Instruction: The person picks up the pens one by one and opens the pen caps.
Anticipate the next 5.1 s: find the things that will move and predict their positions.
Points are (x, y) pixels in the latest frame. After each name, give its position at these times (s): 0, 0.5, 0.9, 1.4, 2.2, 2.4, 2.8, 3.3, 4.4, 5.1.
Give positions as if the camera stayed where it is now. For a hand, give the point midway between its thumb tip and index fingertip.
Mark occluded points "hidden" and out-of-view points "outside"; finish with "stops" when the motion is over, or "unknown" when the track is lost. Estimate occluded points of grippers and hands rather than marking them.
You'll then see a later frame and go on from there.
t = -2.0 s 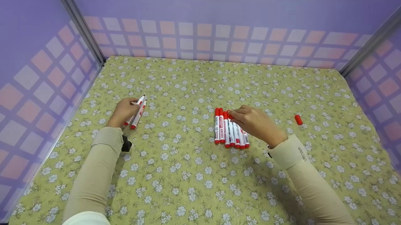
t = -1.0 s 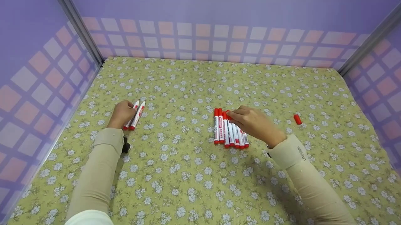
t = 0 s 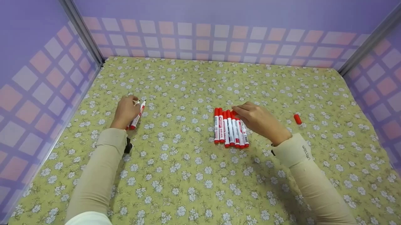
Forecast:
red pen cap: (235, 112) (245, 109) (258, 104) (275, 103) (294, 104) (299, 106) (302, 110) (303, 115) (302, 118) (302, 119)
left hand: (137, 100) (155, 98) (177, 103) (199, 110) (212, 117) (216, 120) (220, 124) (222, 125) (220, 126) (215, 120)
right hand: (232, 111) (242, 108) (254, 103) (270, 102) (291, 103) (295, 105) (298, 109) (300, 114) stops

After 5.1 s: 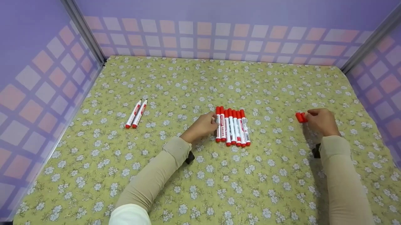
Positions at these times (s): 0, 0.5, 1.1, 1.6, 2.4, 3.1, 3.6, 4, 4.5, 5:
white marker pen with red end: (218, 127) (218, 127) (218, 127) (217, 127) (213, 125) (212, 111) (217, 111) (220, 111) (224, 115) (227, 117)
red pen cap: (218, 110) (218, 110) (218, 110) (218, 110) (218, 109) (223, 105) (230, 108) (235, 110) (238, 113) (237, 116)
left hand: (216, 118) (218, 117) (218, 117) (218, 116) (217, 118) (216, 107) (220, 108) (224, 110) (227, 113) (227, 113)
right hand: (302, 110) (301, 108) (300, 108) (300, 107) (297, 106) (287, 101) (265, 101) (249, 104) (232, 111) (228, 115)

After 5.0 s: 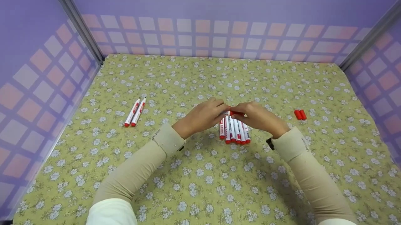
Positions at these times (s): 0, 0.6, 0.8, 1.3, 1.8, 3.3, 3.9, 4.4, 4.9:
white marker pen with red end: (225, 113) hidden hidden hidden hidden (195, 102) (165, 94) (143, 94) (132, 101)
left hand: (226, 111) (223, 117) (223, 117) (222, 116) (220, 117) (196, 101) (167, 91) (144, 91) (131, 98)
right hand: (227, 112) (229, 121) (230, 121) (226, 120) (227, 118) stops

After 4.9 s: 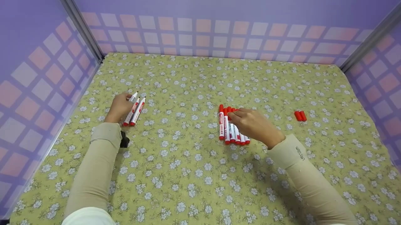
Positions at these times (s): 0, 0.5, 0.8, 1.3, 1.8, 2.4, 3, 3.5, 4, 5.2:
white marker pen with red end: (131, 101) (129, 107) (129, 108) (131, 106) (129, 108) (127, 112) stops
red pen cap: hidden hidden hidden hidden hidden (257, 107) (279, 105) (293, 103) (301, 106) (308, 116)
left hand: (131, 98) (129, 103) (129, 103) (128, 102) (134, 97) (160, 98) (190, 110) (205, 120) (210, 124) (210, 127)
right hand: (228, 116) (227, 117) (227, 117) (228, 117) (235, 113) (253, 107) (273, 104) (288, 102) (297, 104) (306, 112)

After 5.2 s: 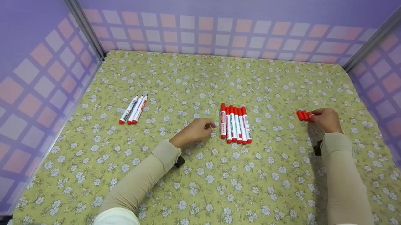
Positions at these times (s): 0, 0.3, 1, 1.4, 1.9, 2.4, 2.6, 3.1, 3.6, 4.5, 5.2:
white marker pen with red end: (223, 123) (223, 123) (223, 123) (223, 123) (223, 123) (223, 124) (223, 123) (221, 123) (219, 122) (221, 106) (231, 111)
red pen cap: (223, 107) (223, 107) (223, 107) (223, 107) (223, 107) (223, 107) (223, 107) (222, 107) (223, 106) (233, 100) (240, 111)
left hand: (212, 126) (213, 126) (216, 119) (219, 120) (223, 116) (223, 114) (224, 114) (223, 114) (221, 114) (226, 102) (232, 110)
right hand: (308, 112) (308, 111) (310, 108) (310, 106) (307, 105) (304, 105) (303, 104) (299, 102) (289, 98) (250, 98) (233, 108)

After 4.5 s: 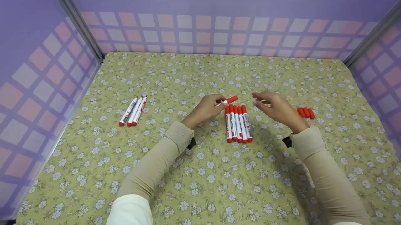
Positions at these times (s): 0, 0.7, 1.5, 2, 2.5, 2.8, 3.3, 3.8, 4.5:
white marker pen with red end: (220, 105) (230, 111) hidden hidden (230, 117) (230, 116) (221, 113) (202, 105) (166, 94)
red pen cap: (232, 99) (240, 110) hidden hidden hidden hidden hidden hidden hidden
left hand: (225, 101) (231, 110) (231, 115) (231, 116) (229, 118) (229, 118) (221, 113) (203, 107) (169, 94)
right hand: (250, 97) (233, 107) (235, 117) stops

